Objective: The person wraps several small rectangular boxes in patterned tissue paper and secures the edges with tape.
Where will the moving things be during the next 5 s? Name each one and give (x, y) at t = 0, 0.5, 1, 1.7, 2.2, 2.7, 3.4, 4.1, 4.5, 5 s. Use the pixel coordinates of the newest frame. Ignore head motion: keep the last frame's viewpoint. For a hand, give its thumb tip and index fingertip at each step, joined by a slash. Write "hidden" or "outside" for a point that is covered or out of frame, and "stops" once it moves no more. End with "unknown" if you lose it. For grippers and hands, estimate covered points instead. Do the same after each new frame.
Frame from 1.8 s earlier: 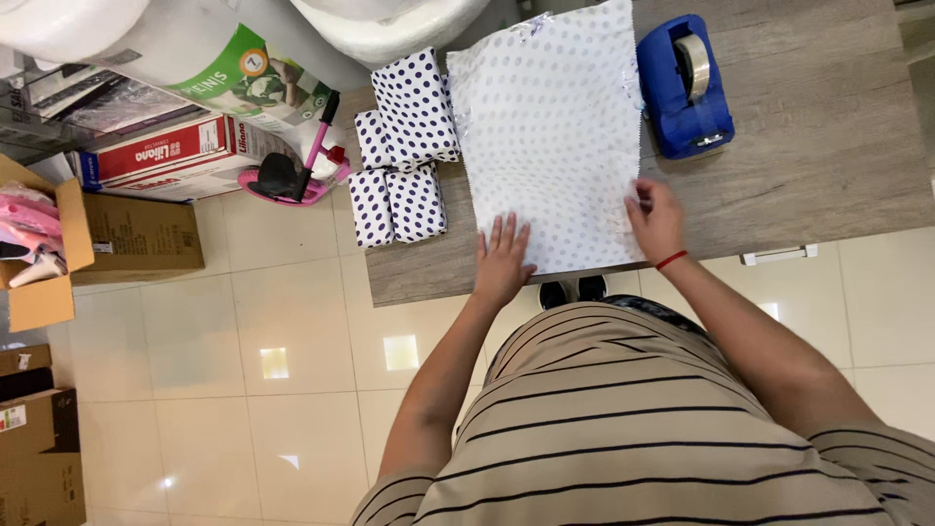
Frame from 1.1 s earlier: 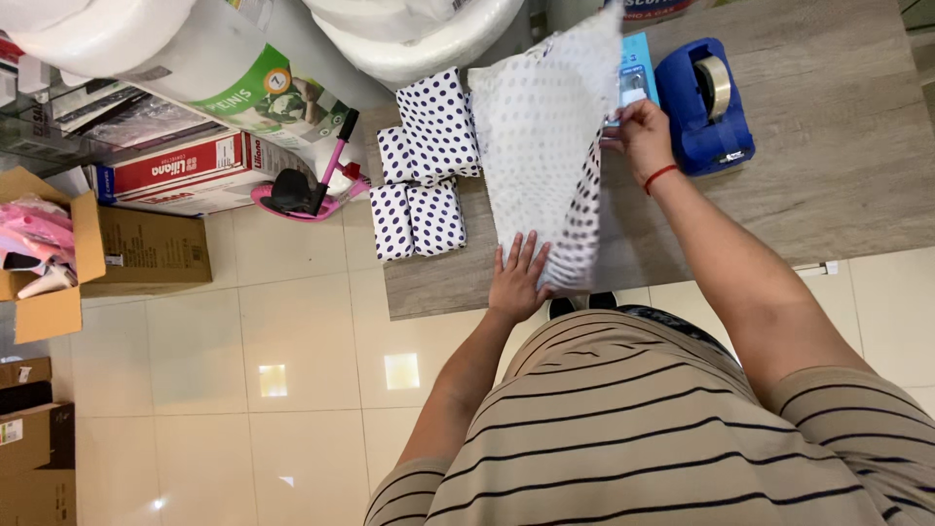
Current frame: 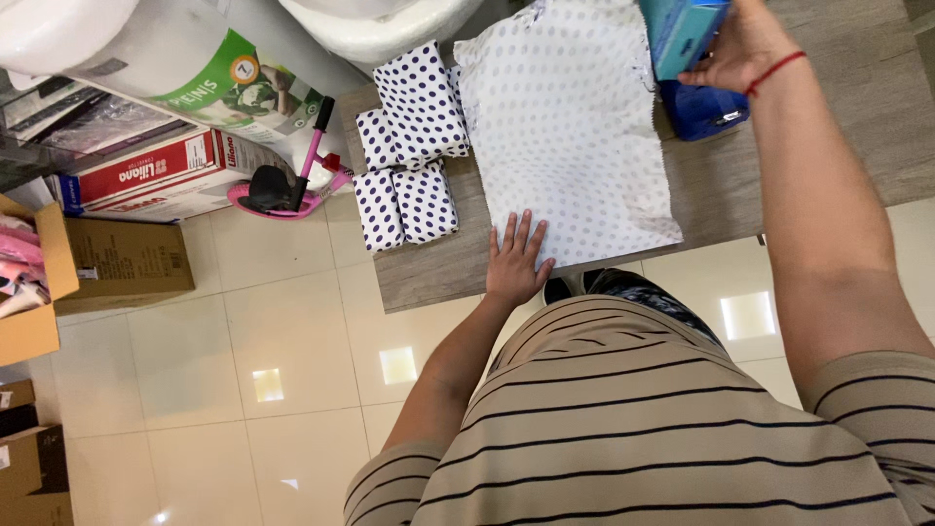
white wrapping paper with navy polka dots: (567, 134) (564, 180) (574, 136) (570, 133) (572, 132) (569, 125) (571, 127) (573, 130) (579, 134) (577, 150)
light blue product box: (684, 32) (632, 122) (578, 198) (577, 200) (575, 197) (575, 195) (587, 204) (579, 202) (572, 193) hidden
left hand: (554, 259)/(544, 221) (556, 258)/(537, 221) (557, 262)/(544, 223) (555, 264)/(543, 227) (565, 279)/(543, 226) (553, 243)/(545, 242) (568, 252)/(572, 232) (567, 240)/(556, 242) (569, 245)/(576, 226) (546, 237)/(551, 201)
right hand: outside/(678, 10) (673, 191)/(665, 98) (619, 237)/(585, 171) (793, 149)/(782, 128) (618, 228)/(585, 185) (608, 249)/(598, 208) (620, 208)/(623, 202) (622, 234)/(621, 220) (619, 227)/(630, 204) (630, 212)/(610, 182)

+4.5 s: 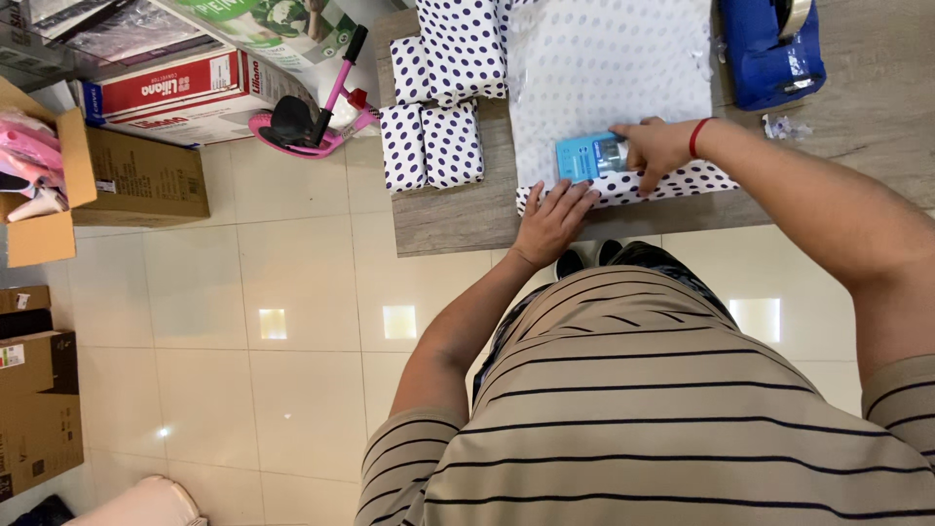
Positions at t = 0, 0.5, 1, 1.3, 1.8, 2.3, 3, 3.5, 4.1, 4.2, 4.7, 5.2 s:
white wrapping paper with navy polka dots: (617, 91) (611, 110) (621, 135) (618, 140) (616, 140) (611, 139) (611, 126) (608, 126) (609, 125) (607, 126) (605, 125) (596, 130)
left hand: (587, 210)/(598, 190) (564, 200)/(575, 162) (565, 137)/(558, 137) (565, 128)/(547, 142) (582, 164)/(574, 135) (588, 180)/(591, 152) (576, 178)/(568, 142) (573, 175)/(563, 140) (574, 175)/(564, 139) (573, 174)/(563, 139) (566, 177)/(561, 142) (565, 172)/(555, 139)
right hand: (643, 199)/(659, 175) (656, 185)/(641, 150) (645, 127)/(629, 112) (644, 136)/(629, 115) (615, 103)/(618, 73) (616, 119)/(620, 122) (772, 95)/(766, 87) (793, 73)/(800, 81) (795, 99)/(801, 107) (791, 101)/(795, 109) (788, 114)/(797, 110) (588, 119)/(594, 101)

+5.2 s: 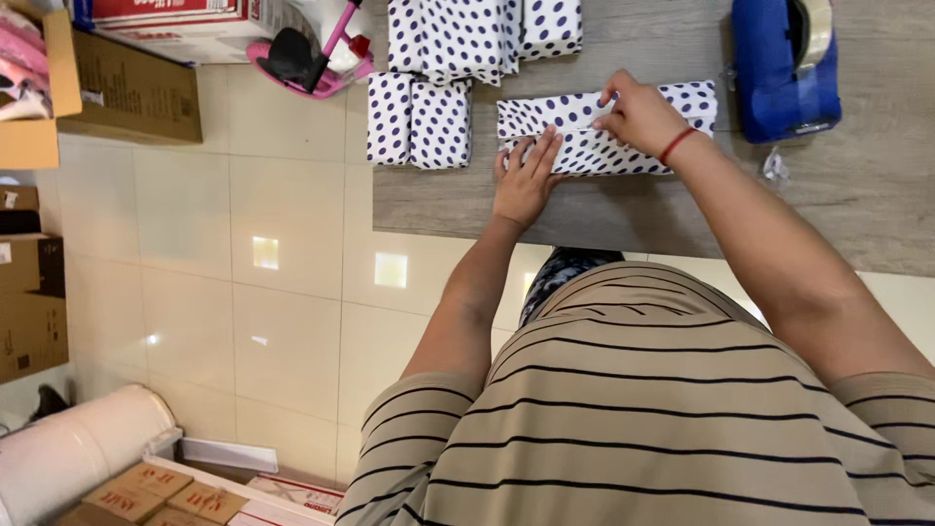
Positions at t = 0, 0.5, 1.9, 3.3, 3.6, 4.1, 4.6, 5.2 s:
white wrapping paper with navy polka dots: (602, 134) (601, 133) (630, 136) (625, 151) (629, 158) (634, 158) (631, 161) (640, 155)
left hand: (563, 172)/(558, 136) (560, 174)/(558, 137) (642, 68)/(630, 58) (629, 70)/(630, 63) (616, 69)/(634, 67) (633, 67)/(615, 76) (623, 82)/(604, 67) (622, 81)/(601, 66)
right hand: (594, 122)/(605, 104) (581, 128)/(600, 111) (682, 108)/(691, 105) (669, 96)/(672, 85) (675, 85)/(673, 75) (652, 85)/(686, 80) (648, 84)/(681, 78) (823, 119)/(827, 124)

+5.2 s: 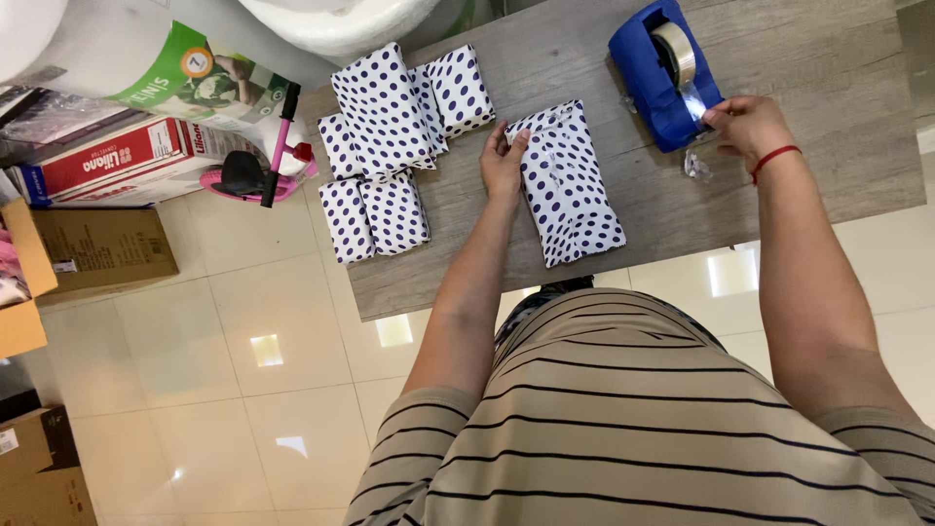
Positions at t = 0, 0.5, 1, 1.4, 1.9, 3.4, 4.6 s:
white wrapping paper with navy polka dots: (565, 183) (566, 183) (564, 183) (565, 180) (565, 176) (565, 186) (581, 110)
left hand: (527, 129)/(507, 119) (527, 129)/(507, 119) (524, 128)/(502, 119) (524, 127)/(505, 118) (525, 126)/(506, 115) (524, 132)/(505, 123) (533, 206)/(511, 190)
right hand: (703, 111)/(708, 114) (724, 120)/(739, 127) (701, 134)/(706, 143) (702, 135)/(711, 136) (695, 147)/(702, 149) (537, 133)/(567, 90) (598, 136)/(630, 92)

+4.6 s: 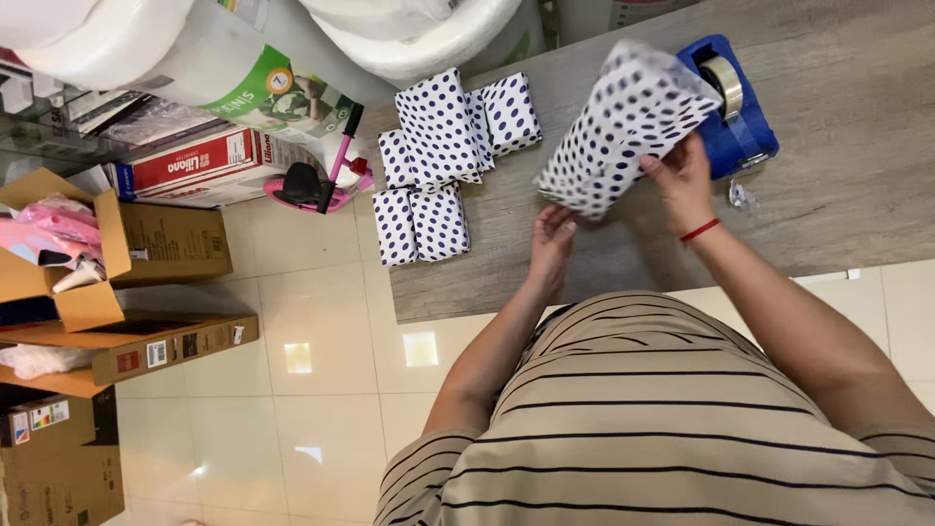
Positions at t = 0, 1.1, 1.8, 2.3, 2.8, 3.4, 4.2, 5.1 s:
white wrapping paper with navy polka dots: (625, 131) (601, 160) (605, 173) (606, 173) (599, 170) (603, 195) stops
left hand: (573, 220)/(552, 204) (579, 148)/(571, 143) (569, 156)/(577, 171) (568, 153)/(590, 162) (587, 155)/(569, 132) (582, 164)/(567, 152) stops
right hand: (640, 155)/(674, 116) (615, 149)/(635, 127) (642, 157)/(610, 156) (635, 159)/(613, 161) (623, 159)/(616, 154) (629, 161)/(620, 144) (760, 131)/(784, 139) (752, 159)/(761, 163)

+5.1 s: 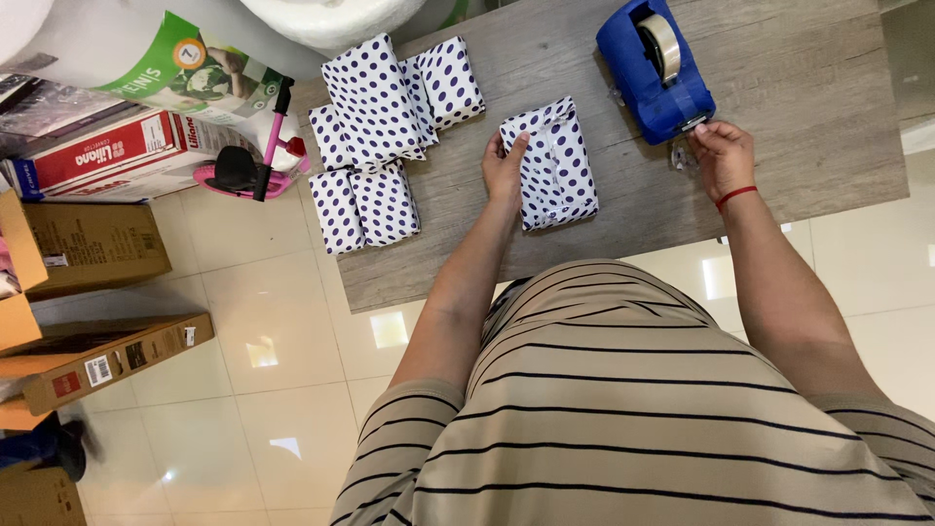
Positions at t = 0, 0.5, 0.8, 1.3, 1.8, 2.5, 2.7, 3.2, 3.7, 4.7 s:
white wrapping paper with navy polka dots: (552, 165) (550, 163) (551, 161) (550, 162) (547, 163) (547, 164) (547, 164) (545, 160) (568, 152) (502, 71)
left hand: (529, 133)/(507, 127) (524, 133)/(505, 127) (524, 131)/(504, 126) (522, 134)/(499, 129) (519, 133)/(499, 128) (519, 131)/(499, 126) (518, 133)/(498, 128) (516, 132)/(498, 127) (545, 178)/(530, 140) (514, 146)/(479, 121)
right hand: (693, 125)/(701, 129) (693, 124)/(698, 131) (694, 123)/(697, 126) (689, 149)/(692, 150) (533, 111)/(532, 90) (533, 127)/(545, 112) (531, 133)/(544, 130) (545, 116)/(574, 96) (614, 104)/(590, 140) (539, 103)/(528, 56)

